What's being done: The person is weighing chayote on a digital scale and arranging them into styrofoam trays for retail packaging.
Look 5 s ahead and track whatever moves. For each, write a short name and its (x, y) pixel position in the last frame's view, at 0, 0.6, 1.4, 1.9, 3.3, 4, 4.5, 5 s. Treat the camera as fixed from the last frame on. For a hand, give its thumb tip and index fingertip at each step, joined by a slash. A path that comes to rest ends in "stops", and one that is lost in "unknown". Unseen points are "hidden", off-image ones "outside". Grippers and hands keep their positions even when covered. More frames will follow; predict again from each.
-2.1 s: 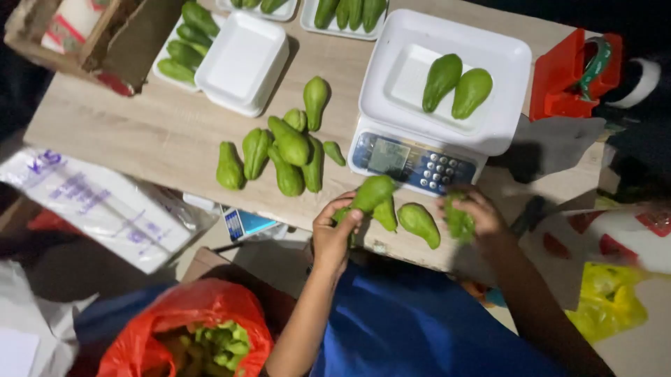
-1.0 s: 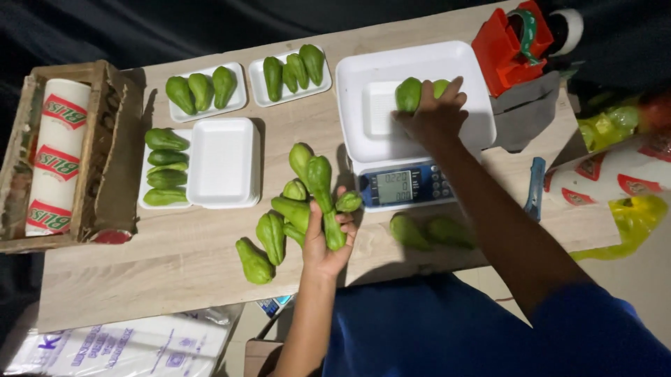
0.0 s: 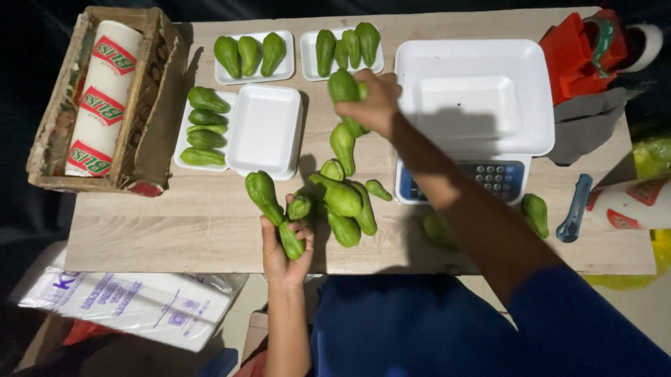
large dark green chayote: (345, 94) (346, 105) (347, 115) stops
plump light green chayote: (362, 92) (364, 121) (375, 117) stops
medium pear-shaped chayote: (263, 195) (235, 235) (287, 195) (364, 176) (560, 85) (485, 115) stops
small slim chayote: (290, 241) (266, 275) (305, 244) (364, 230) (495, 132) (461, 117) (487, 112) (487, 112)
small chayote with stem: (299, 207) (273, 240) (319, 211) (375, 193) (452, 149) (436, 113) (441, 102) (438, 106)
tiny chayote: (379, 190) (379, 190) (401, 186) (420, 183) hidden hidden (525, 106) (485, 101)
left hand: (265, 219)/(282, 200) (239, 258)/(257, 233) (283, 217)/(300, 203) (357, 203)/(352, 194) (481, 147)/(459, 137) (456, 123)/(440, 115) (443, 97)/(443, 84) (436, 126)/(425, 117)
right hand: (339, 112)/(351, 84) (336, 109)/(358, 100) (367, 184)/(373, 176) (416, 171)/(405, 161) (550, 90)/(535, 69) (480, 107)/(483, 97) (516, 87)/(507, 76) (482, 105)/(474, 88)

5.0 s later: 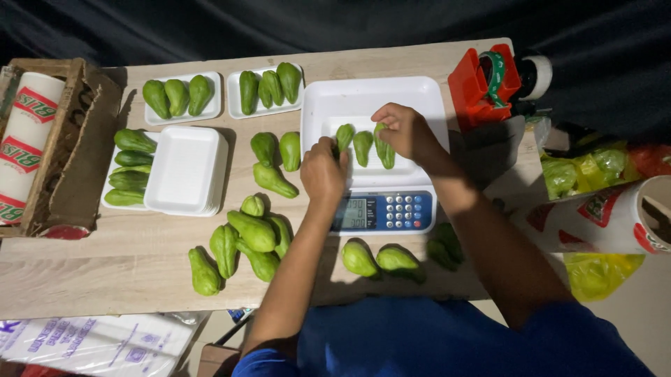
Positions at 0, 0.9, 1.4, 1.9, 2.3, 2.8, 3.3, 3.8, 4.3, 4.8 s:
tiny chayote: (382, 132) (364, 148) stops
small ridged chayote: (439, 252) (439, 252) (439, 247) (453, 235) (435, 232) (329, 139) (335, 136) (333, 139) (336, 144) (336, 144)
tapered green chayote: (449, 241) (449, 241) (455, 234) (461, 228) (452, 227) (420, 136) (413, 135) (407, 141) stops
left hand: (345, 156)/(333, 148) (350, 142)/(337, 129) (342, 142)/(330, 124) (453, 237)/(439, 220) (449, 243)/(439, 212) (335, 141)/(320, 126) (335, 140)/(326, 120) (329, 145)/(329, 123) (306, 134)/(295, 112) (242, 152)/(236, 137)
right hand: (380, 136)/(372, 120) (384, 134)/(385, 123) (434, 259)/(439, 222) (446, 235)/(450, 206) (448, 230)/(437, 196) (410, 141)/(420, 113) (415, 138)/(417, 112) (414, 140)/(408, 116) (445, 138)/(446, 114) (445, 155)/(446, 139)

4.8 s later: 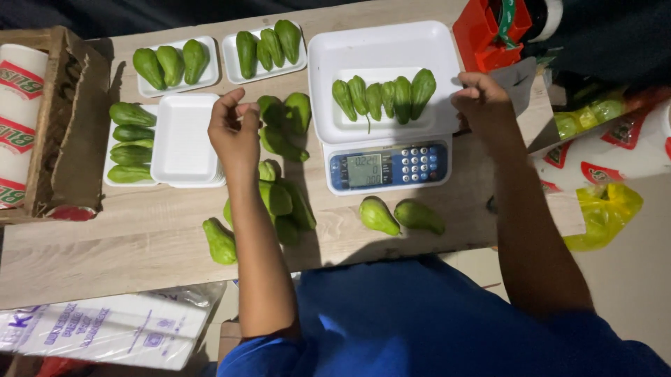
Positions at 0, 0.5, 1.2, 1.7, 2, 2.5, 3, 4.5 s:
large dark green chayote: (270, 111) (270, 111) (270, 111) (270, 111) (270, 111) (270, 111) (270, 111) (284, 90)
left hand: (250, 108)/(242, 92) (269, 152)/(263, 138) (370, 124)/(375, 85) (330, 98)/(318, 74) (175, 117)/(168, 140) (130, 203)/(122, 202) (160, 244)/(157, 234) (255, 109)/(274, 109)
right hand: (459, 95)/(458, 80) (429, 134)/(423, 126) (429, 128)/(424, 114) (431, 120)/(423, 111) (404, 123)/(396, 117) (400, 136)/(395, 133) (408, 143)/(402, 139) (395, 156)/(392, 146)

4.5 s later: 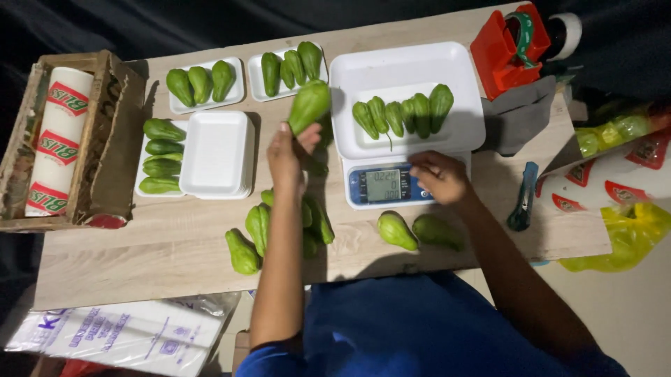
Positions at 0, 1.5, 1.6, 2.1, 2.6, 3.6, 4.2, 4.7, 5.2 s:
large dark green chayote: (308, 106) (367, 114) (369, 114) (369, 116) (377, 117) (374, 111) stops
small chayote with stem: (379, 114) (424, 122) (425, 123) (423, 117) (425, 116) (435, 73) (404, 110) hidden hidden
tiny chayote: (394, 118) (394, 118) (394, 118) (394, 118) (394, 118) (394, 118) hidden hidden (373, 109)
small ridged chayote: (365, 118) (422, 89) (428, 90) (440, 86) (451, 82) (376, 59) (390, 115) (399, 113) (353, 88)
tapered green chayote: (440, 107) (440, 107) (440, 107) (440, 107) (440, 107) (440, 107) (438, 95) (436, 86) (436, 93)
left hand: (281, 123)/(298, 122) (376, 141)/(345, 120) (388, 141)/(354, 124) (375, 131)/(348, 110) (360, 104)/(359, 99) (377, 84)/(379, 74) (385, 130)/(391, 105) (390, 129)/(395, 110) (364, 99)/(364, 82)
right hand: (414, 169)/(410, 159) (409, 107)/(409, 90) (417, 106)/(417, 92) (429, 99)/(429, 89) (433, 94)/(438, 90) (438, 62)/(430, 47) (398, 130)/(393, 101) (423, 87)/(419, 67) (393, 125)/(407, 110)

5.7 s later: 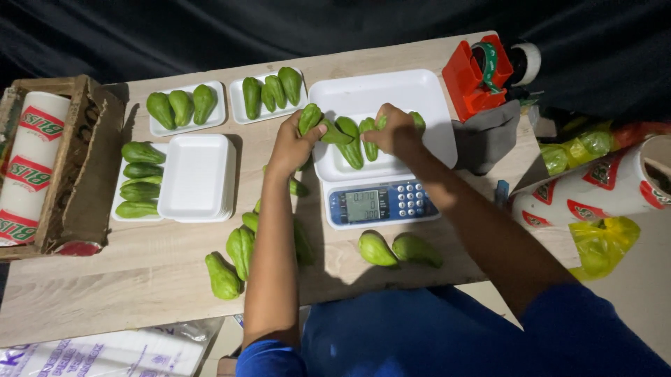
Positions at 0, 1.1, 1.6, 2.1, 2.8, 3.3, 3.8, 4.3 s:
tiny chayote: (335, 134) (337, 131) (331, 131) (341, 131) (360, 170) (372, 168) (386, 153) (385, 150)
small ridged chayote: (309, 118) (311, 117) (304, 117) (314, 116) (359, 131) (370, 128) (367, 118) (370, 111)
tapered green chayote: (415, 124) (410, 132) hidden hidden (397, 130) (411, 135) (424, 140) (407, 173)
left hand: (326, 125)/(322, 113) (327, 122)/(323, 110) (320, 123)/(315, 109) (331, 123)/(326, 109) (385, 141)/(376, 137) (400, 143)/(382, 132) (400, 119)/(383, 123) (390, 102)/(385, 119)
right hand: (362, 136)/(377, 125) (400, 129)/(421, 124) (386, 137)/(395, 132) (391, 127)/(399, 126) (393, 94)/(383, 92) (404, 109)/(408, 110) (421, 106)/(409, 119) (386, 145)/(378, 137)

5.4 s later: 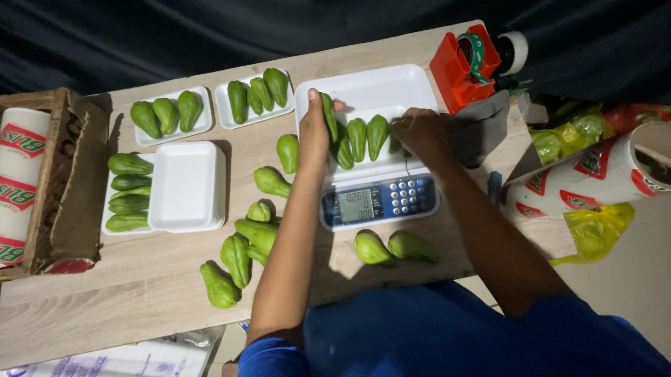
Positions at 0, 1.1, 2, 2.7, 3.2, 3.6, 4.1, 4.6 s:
small chayote with stem: (399, 138) (417, 151) (412, 124) (378, 121) (368, 133) (368, 134) (368, 142) (368, 142)
tiny chayote: hidden hidden (435, 140) (413, 140) (416, 139) (418, 139) (420, 138) (396, 123)
small ridged chayote: (329, 117) (371, 130) hidden hidden hidden hidden (354, 140) hidden
left hand: (309, 88)/(340, 106) (386, 137)/(370, 127) (393, 109)/(380, 101) (375, 119)/(386, 90) (371, 135)/(368, 111) (371, 142)/(368, 114) (347, 102)/(336, 84) (376, 127)/(372, 111)
right hand: (392, 129)/(398, 128) (395, 136)/(401, 130) (405, 94)/(412, 108) (378, 84)/(382, 95) (395, 125)/(394, 115) (390, 129)/(392, 120) (398, 97)/(393, 97) (381, 89)/(374, 86)

